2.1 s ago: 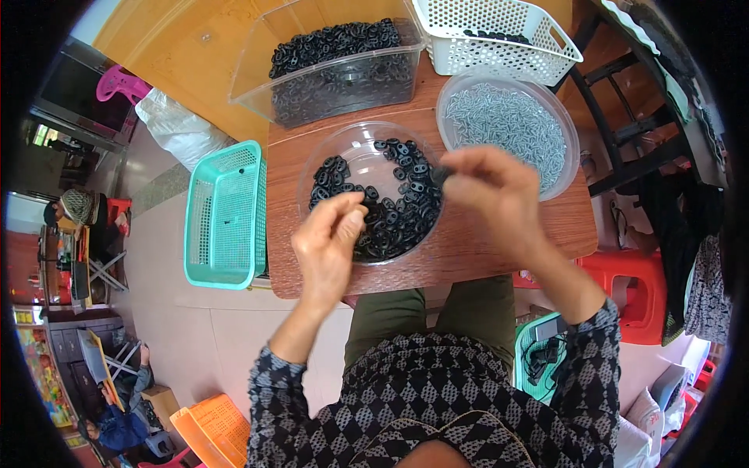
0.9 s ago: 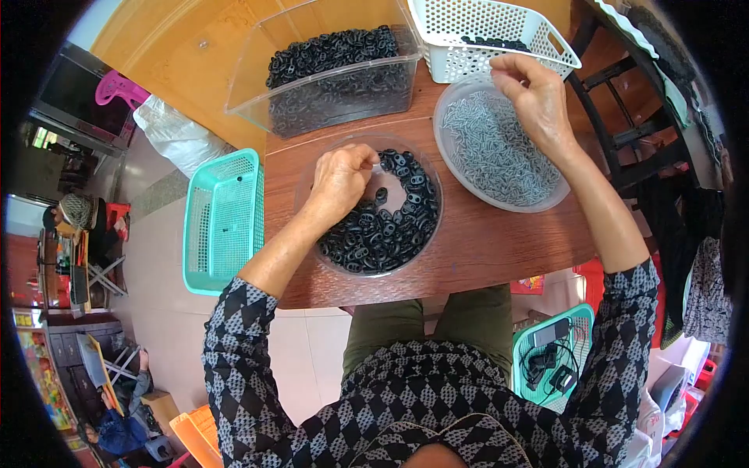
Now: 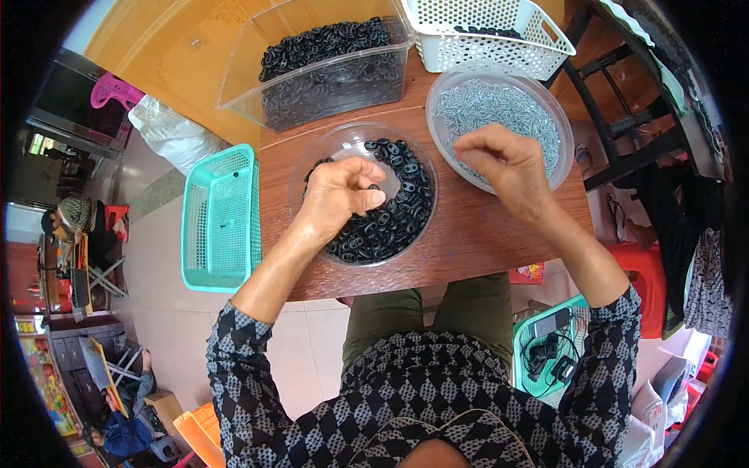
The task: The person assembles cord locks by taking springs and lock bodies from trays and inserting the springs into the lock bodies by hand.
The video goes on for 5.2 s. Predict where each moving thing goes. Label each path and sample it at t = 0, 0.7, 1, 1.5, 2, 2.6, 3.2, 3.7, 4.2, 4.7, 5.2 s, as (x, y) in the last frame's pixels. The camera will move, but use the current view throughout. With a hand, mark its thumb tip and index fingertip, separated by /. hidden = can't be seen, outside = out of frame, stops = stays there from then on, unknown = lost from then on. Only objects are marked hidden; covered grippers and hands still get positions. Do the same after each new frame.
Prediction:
black cord lock plunger: (373, 188) (380, 210) (382, 206) (377, 210) (388, 217) hidden hidden hidden hidden hidden hidden
left hand: (384, 197)/(380, 183) (372, 199)/(379, 185) (378, 206)/(376, 196) (364, 203)/(370, 200) (378, 212)/(376, 201) (384, 206)/(389, 199) (383, 202)/(382, 195) (378, 197)/(376, 197) (376, 192)/(375, 193) (357, 170)/(361, 168) (377, 162)/(374, 143)
right hand: (467, 156)/(463, 146) (394, 211)/(391, 204) (389, 204)/(395, 206) (391, 205)/(382, 200) (395, 210)/(392, 203) (468, 126)/(469, 127) (471, 127)/(470, 126) (465, 126)/(465, 125) (457, 120)/(460, 121) (450, 121)/(454, 120) (453, 123)/(460, 125)

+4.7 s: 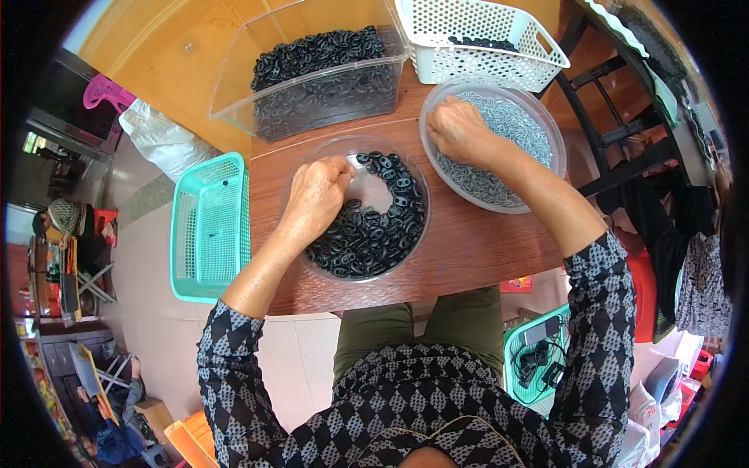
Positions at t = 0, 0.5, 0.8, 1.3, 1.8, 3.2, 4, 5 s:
left hand: (343, 180)/(346, 178) (363, 172)/(360, 153) (363, 175)/(362, 156) (349, 190)/(350, 181) (351, 199)/(349, 196) (360, 209)/(359, 207) (344, 200)/(347, 191) (351, 195)/(355, 192)
right hand: (436, 131)/(440, 130) (439, 133)/(446, 135) (446, 127)/(450, 125) (447, 132)/(449, 132) (449, 133)/(452, 136) (438, 135)/(444, 137) (434, 120)/(440, 120) (422, 120)/(418, 116)

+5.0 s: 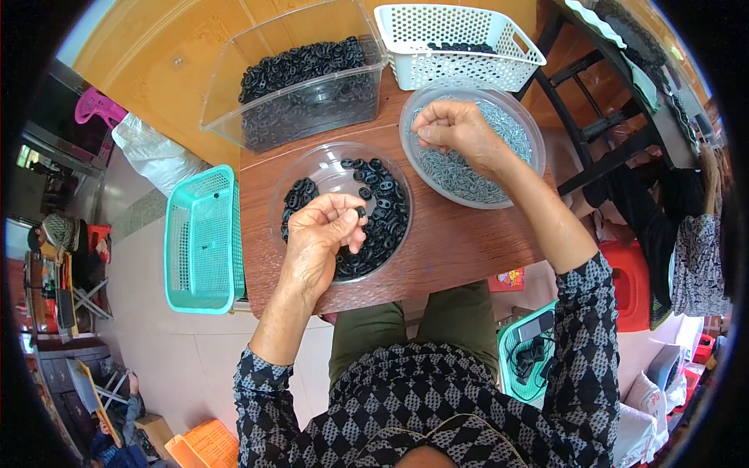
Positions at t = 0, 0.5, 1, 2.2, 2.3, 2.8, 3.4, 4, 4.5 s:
black cord lock plunger: (360, 212) (360, 190) (351, 193) (341, 189) (341, 186) (336, 187) (327, 182) stops
small metal spring: (415, 131) (364, 196) (359, 194) (346, 185) (346, 182) (342, 184) (333, 180) (330, 189) (332, 188)
left hand: (356, 212)/(359, 208) (355, 195)/(355, 188) (344, 196)/(351, 193) (333, 190)/(338, 186) (332, 189)/(337, 186) (329, 189)/(333, 184) (324, 184)/(325, 179) (327, 193)/(329, 188) (319, 190)/(322, 183)
right hand: (420, 136)/(416, 131) (372, 196)/(366, 180) (370, 197)/(364, 184) (355, 180)/(359, 191) (354, 179)/(357, 188) (351, 179)/(353, 189) (340, 178)/(344, 185) (337, 195)/(345, 198) (344, 190)/(346, 186)

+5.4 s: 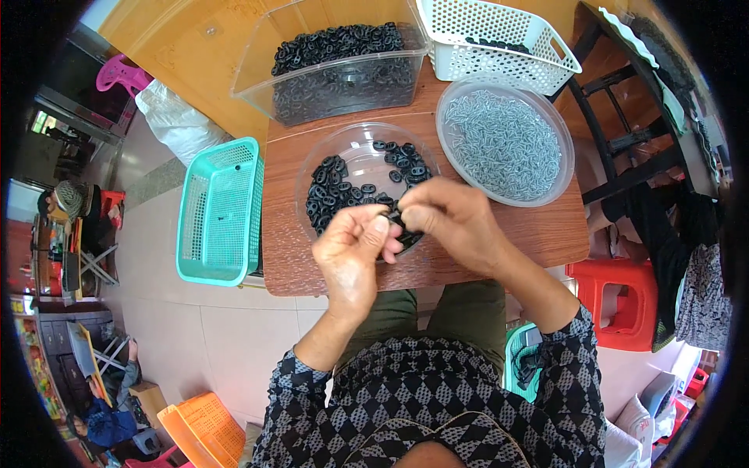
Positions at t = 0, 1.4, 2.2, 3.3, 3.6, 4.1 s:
black cord lock plunger: (387, 216) (351, 215) (357, 208) (376, 223) (368, 219) (369, 220)
black oval cord lock body: (396, 177) (377, 192) (383, 199) (382, 200) (376, 204) (373, 208)
left hand: (380, 218)/(384, 213) (345, 218)/(347, 211) (351, 209)/(359, 206) (364, 220)/(362, 214) stops
right hand: (407, 219)/(411, 220) (383, 200)/(382, 186) (389, 205)/(387, 190) (392, 200)/(389, 198) (386, 201)/(386, 202) (382, 207)/(383, 205)

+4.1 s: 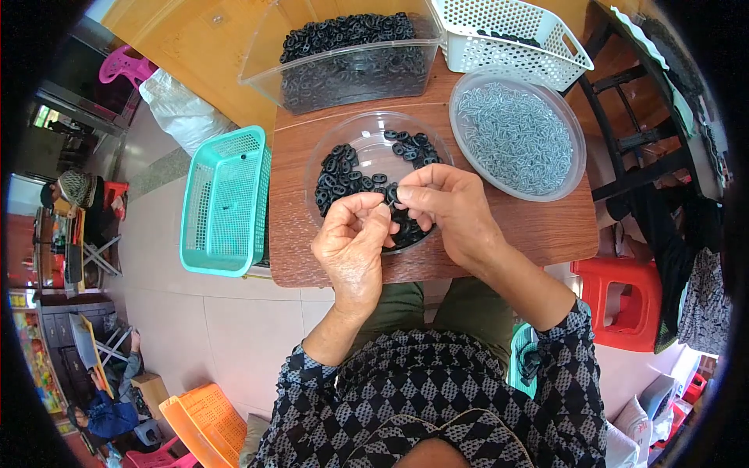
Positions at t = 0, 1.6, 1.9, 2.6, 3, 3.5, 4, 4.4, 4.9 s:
black cord lock plunger: (389, 207) (383, 206) (383, 207) (382, 204) (385, 204) (399, 210) (407, 210) stops
black oval cord lock body: (393, 194) hidden (390, 202) (387, 199) (390, 200) (402, 206) (409, 207) (410, 216) (409, 214)
left hand: (382, 208)/(378, 199) (378, 209)/(367, 198) (380, 209)/(369, 198) (375, 207)/(363, 195) (376, 206)/(365, 191) (393, 218)/(392, 191) (403, 223)/(400, 193) stops

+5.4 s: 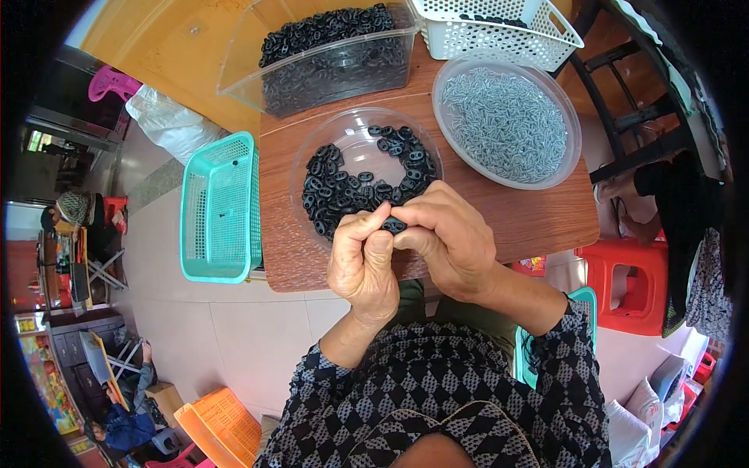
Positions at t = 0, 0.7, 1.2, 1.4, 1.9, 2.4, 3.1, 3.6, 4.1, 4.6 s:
black cord lock plunger: (393, 226) (393, 220) (400, 213) (396, 214) (397, 210) (400, 218) (400, 213) (440, 129) hidden hidden
black oval cord lock body: (394, 225) (393, 219) (401, 211) (396, 213) (398, 209) (400, 216) (400, 213) (440, 129) hidden hidden
left hand: (390, 235)/(380, 212) (383, 228)/(375, 205) (398, 227)/(384, 198) (394, 222)/(381, 198) (391, 223)/(383, 194) (395, 230)/(389, 203) (389, 225)/(384, 203) (368, 202)/(356, 178) (364, 176)/(367, 167) (412, 182)/(409, 164)
right hand: (399, 238)/(403, 214) (403, 239)/(399, 211) (409, 221)/(400, 205) (407, 223)/(401, 201) (406, 228)/(403, 203) (409, 230)/(409, 209) (409, 227)/(411, 205) (454, 137)/(456, 128) (520, 26)/(524, 13) (491, 103)/(485, 93)

